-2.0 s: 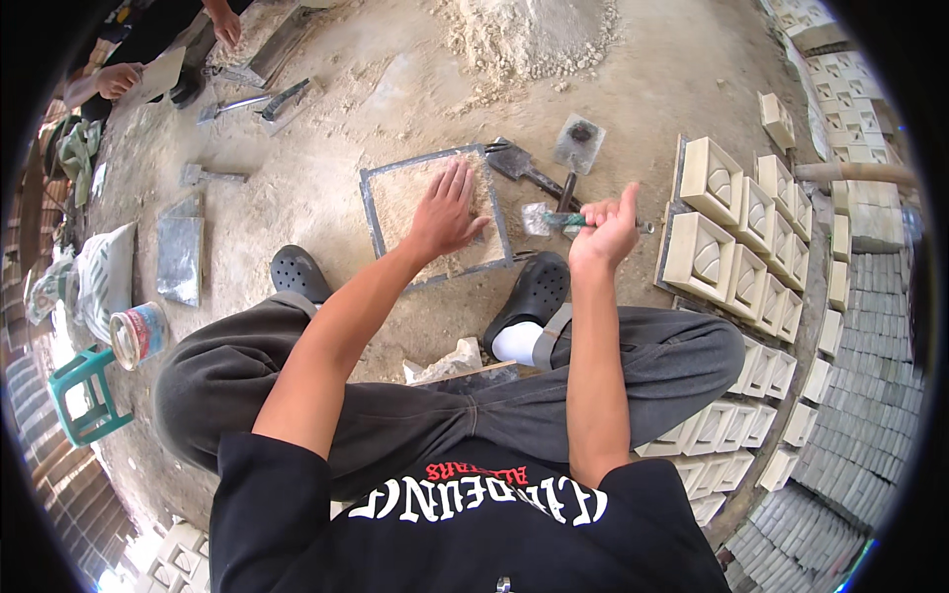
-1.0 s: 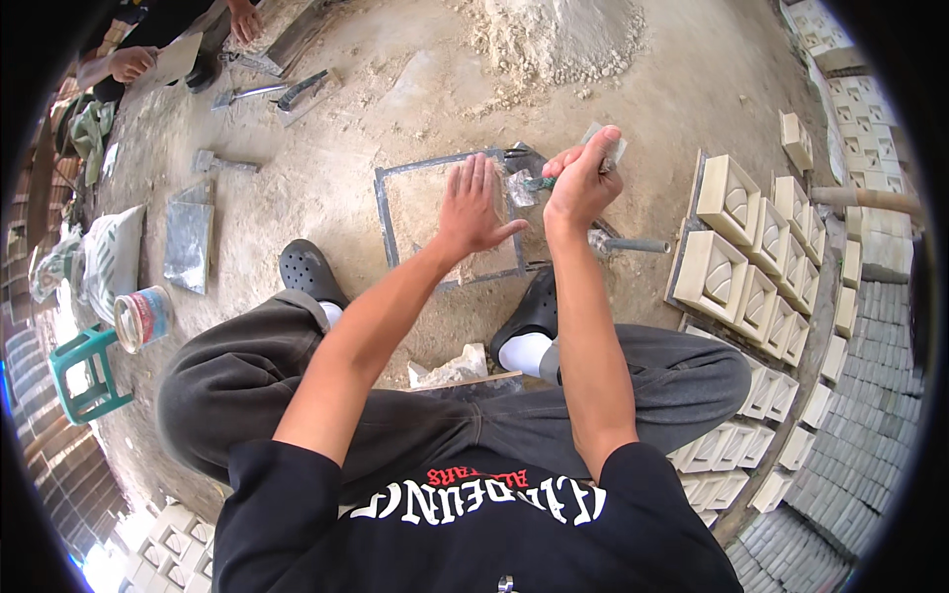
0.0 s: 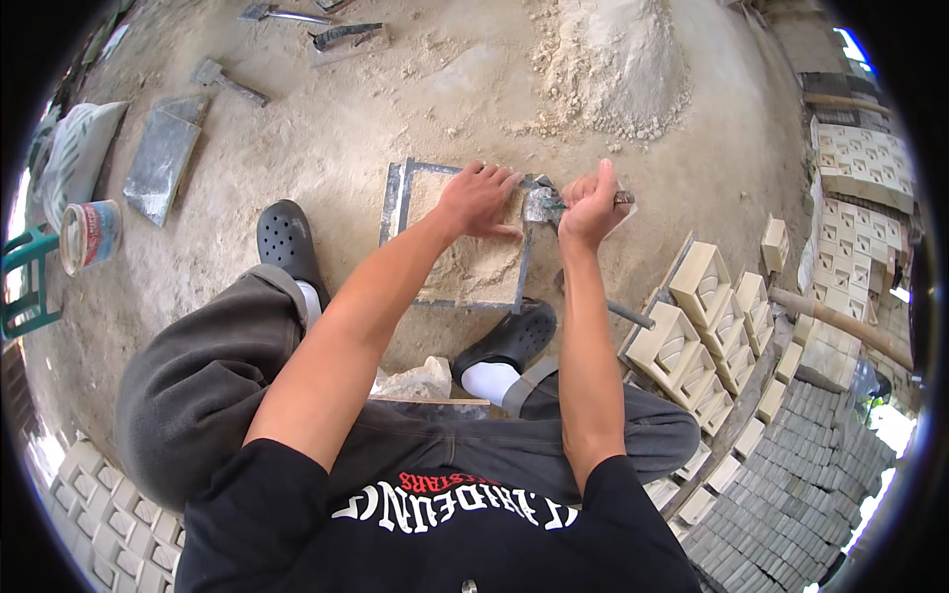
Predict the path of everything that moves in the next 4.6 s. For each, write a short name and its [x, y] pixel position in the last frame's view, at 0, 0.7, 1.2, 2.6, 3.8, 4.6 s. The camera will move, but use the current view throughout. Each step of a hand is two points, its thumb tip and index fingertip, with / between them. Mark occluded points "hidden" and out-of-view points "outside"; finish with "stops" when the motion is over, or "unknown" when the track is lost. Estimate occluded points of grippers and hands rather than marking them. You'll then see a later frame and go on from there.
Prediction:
green-handled hammer: [560, 205] [568, 204] [563, 194] [557, 196] [550, 254] [591, 299]
left hand: [518, 238]/[517, 171] [518, 239]/[517, 170] [520, 237]/[514, 162] [527, 258]/[500, 187] [506, 285]/[496, 202] [524, 292]/[524, 233]
right hand: [612, 165]/[596, 203] [616, 162]/[599, 199] [610, 155]/[589, 193] [596, 163]/[576, 199] [599, 225]/[576, 259] [667, 304]/[630, 331]

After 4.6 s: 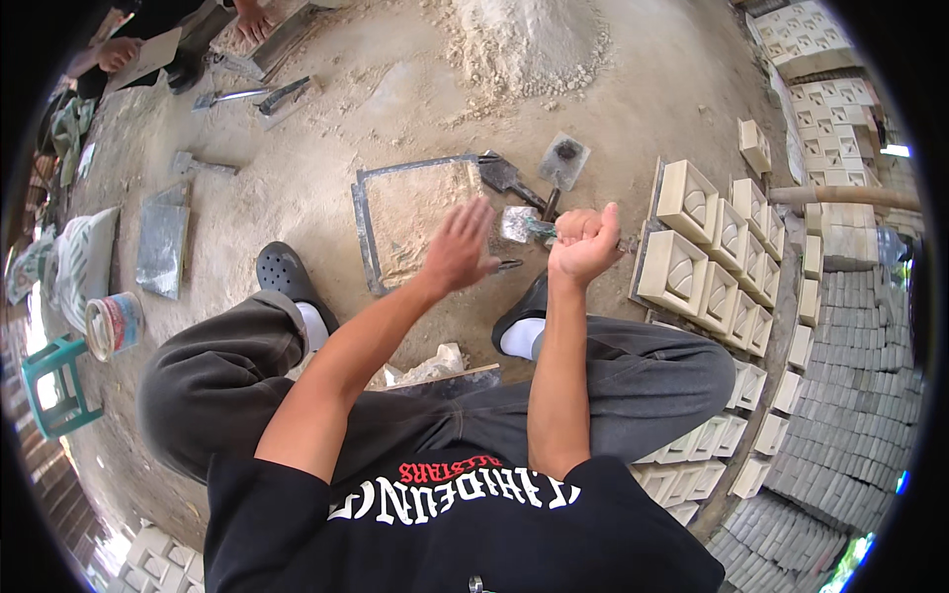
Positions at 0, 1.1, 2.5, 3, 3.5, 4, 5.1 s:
green-handled hammer: [544, 228] [536, 215] [541, 165] [518, 199] [510, 188] [491, 181] [494, 152]
left hand: [502, 257]/[482, 203] [486, 221]/[441, 170] [520, 256]/[514, 209] [502, 152]/[494, 175] [450, 136]/[444, 136] [390, 220]/[357, 200] [390, 218]/[358, 201]
right hand: [619, 206]/[595, 245] [596, 190]/[578, 228] [606, 133]/[593, 172] [568, 164]/[561, 202] [558, 148]/[553, 185] [527, 139]/[517, 177] [509, 100]/[509, 135]

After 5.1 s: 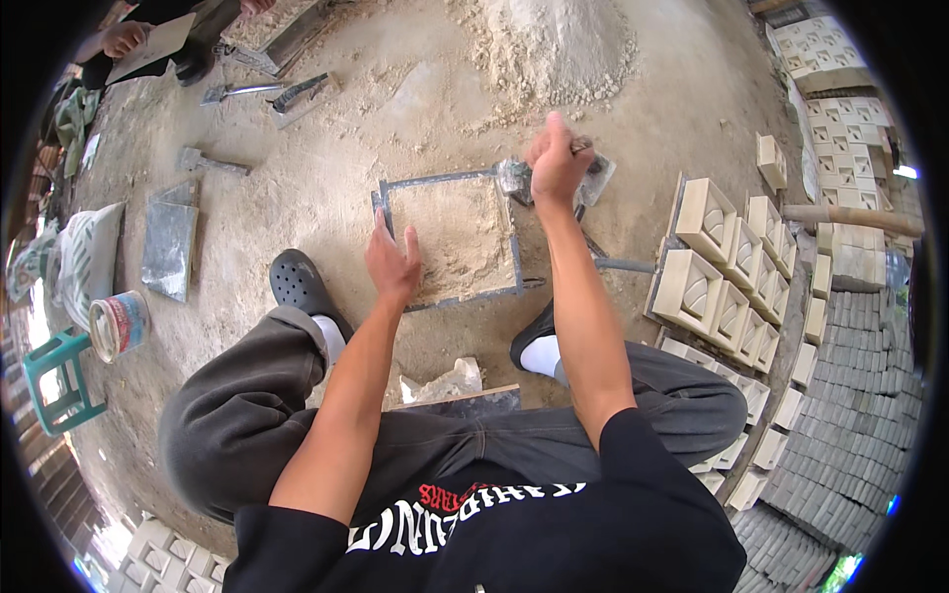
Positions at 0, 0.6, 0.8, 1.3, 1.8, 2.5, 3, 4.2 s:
green-handled hammer: [529, 170] [525, 185] [527, 184] [521, 177] [523, 170] [549, 211] [596, 258] [588, 253]
left hand: [412, 228]/[378, 208] [410, 224]/[376, 206] [409, 226]/[376, 208] [409, 225]/[377, 207] [413, 224]/[377, 203] [482, 241]/[460, 196] [520, 225]/[487, 177] [519, 240]/[494, 187]
right hand: [547, 116]/[546, 154] [541, 132]/[534, 170] [542, 136]/[534, 177] [535, 132]/[531, 173] [530, 125]/[525, 164] [563, 173]/[548, 205] [634, 222]/[621, 251] [628, 219]/[615, 251]

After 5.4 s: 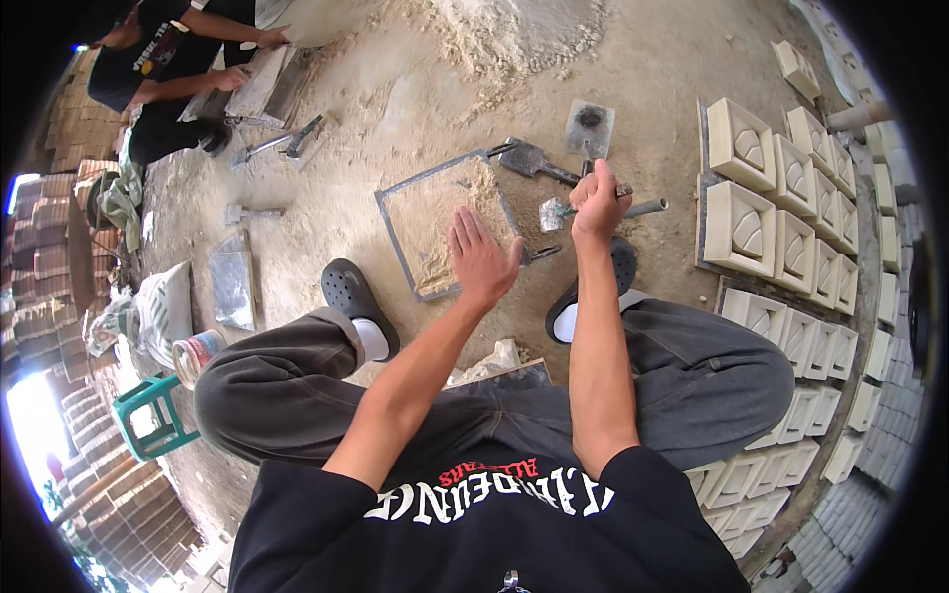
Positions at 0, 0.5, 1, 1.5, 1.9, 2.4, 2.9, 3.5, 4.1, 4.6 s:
green-handled hammer: [568, 211] [574, 223] [559, 238] [537, 235] [533, 236] [519, 230] [513, 234] [501, 239] [523, 228] [538, 234]
left hand: [518, 238]/[469, 209] [532, 262]/[481, 227] [515, 308]/[520, 263] [513, 283]/[504, 231] [519, 277]/[499, 224] [508, 278]/[476, 228] [505, 277]/[472, 228] [505, 278]/[472, 228] [522, 284]/[494, 234] [528, 303]/[522, 255]
right hand: [601, 159]/[600, 198] [605, 164]/[606, 205] [592, 179]/[593, 219] [560, 178]/[567, 222] [551, 180]/[554, 221] [532, 175]/[537, 217] [523, 181]/[522, 223] [513, 188]/[519, 232] [540, 173]/[538, 212] [564, 181]/[568, 224]

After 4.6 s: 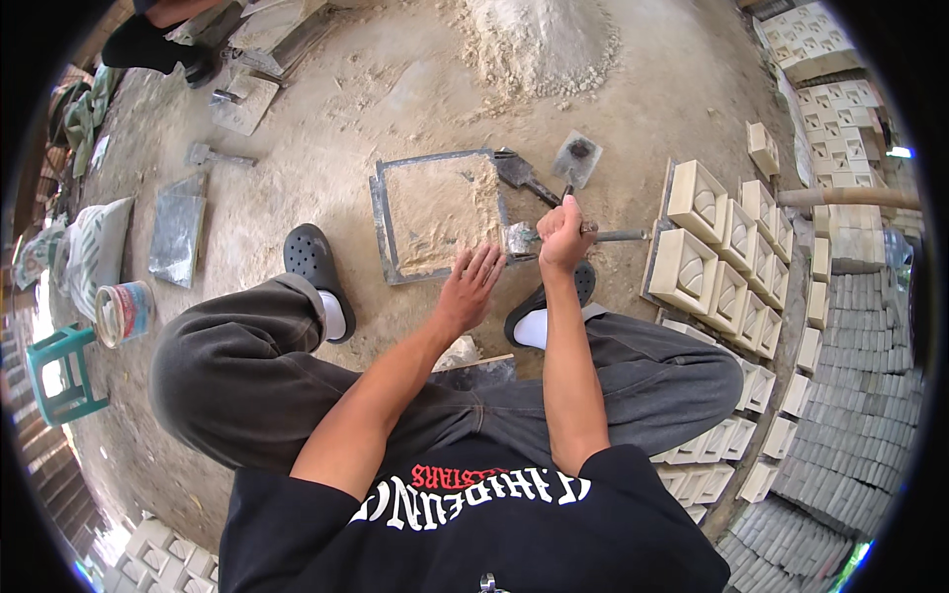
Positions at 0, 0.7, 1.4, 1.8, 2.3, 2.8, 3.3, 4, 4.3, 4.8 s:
green-handled hammer: [537, 236] [535, 219] [513, 190] [567, 218] [542, 256] [537, 251] [531, 262] stops
left hand: [493, 303]/[500, 255] [502, 257]/[478, 196] [502, 261]/[476, 208] [505, 271]/[502, 221] [471, 191]/[449, 152] [491, 204]/[477, 162] [484, 188]/[453, 148] [495, 176]/[487, 138] [481, 193]/[485, 159] [475, 291]/[487, 244]
right hand: [571, 195]/[566, 232] [563, 180]/[556, 216] [545, 149]/[541, 183] [608, 188]/[594, 210] [583, 257]/[570, 264] [583, 253]/[570, 261] [570, 282]/[560, 280] stops

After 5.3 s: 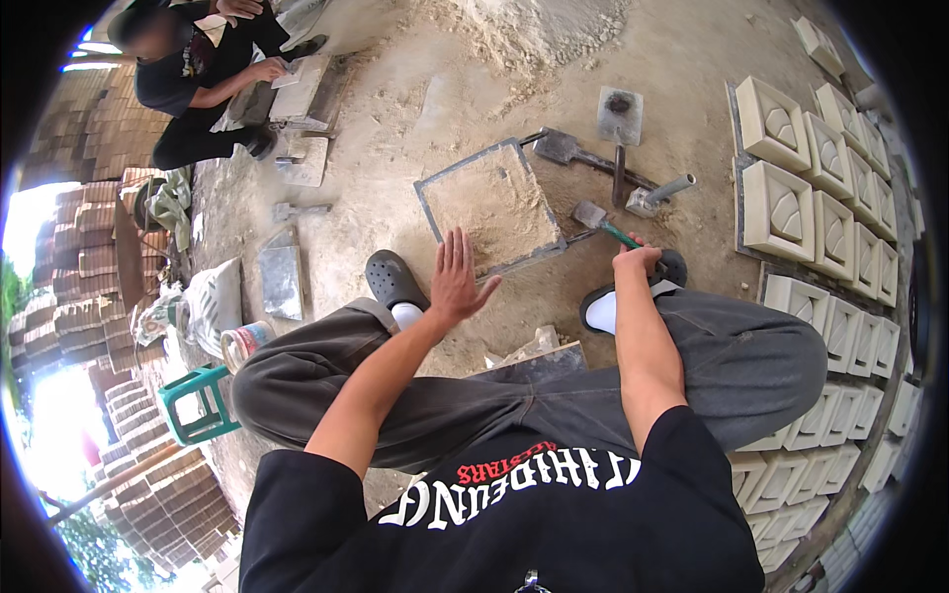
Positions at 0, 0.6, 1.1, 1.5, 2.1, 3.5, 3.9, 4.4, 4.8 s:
green-handled hammer: [615, 231] [613, 230] [611, 225] [612, 229] [611, 229] [651, 211] [622, 202] [607, 216] [607, 216]
left hand: [499, 278]/[464, 235] [486, 295]/[474, 248] [479, 289]/[462, 245] [487, 284]/[467, 238] [506, 259]/[488, 213] [547, 255]/[521, 208] [487, 263]/[461, 221] [528, 271]/[507, 226] [515, 269]/[490, 229]
right hand: [655, 251]/[644, 246] [657, 245]/[645, 243] [658, 239]/[646, 238] [654, 247]/[643, 243] [653, 248]/[642, 244] [685, 232]/[663, 217] [656, 208]/[628, 209] [544, 206]/[556, 191] [524, 231]/[538, 205]

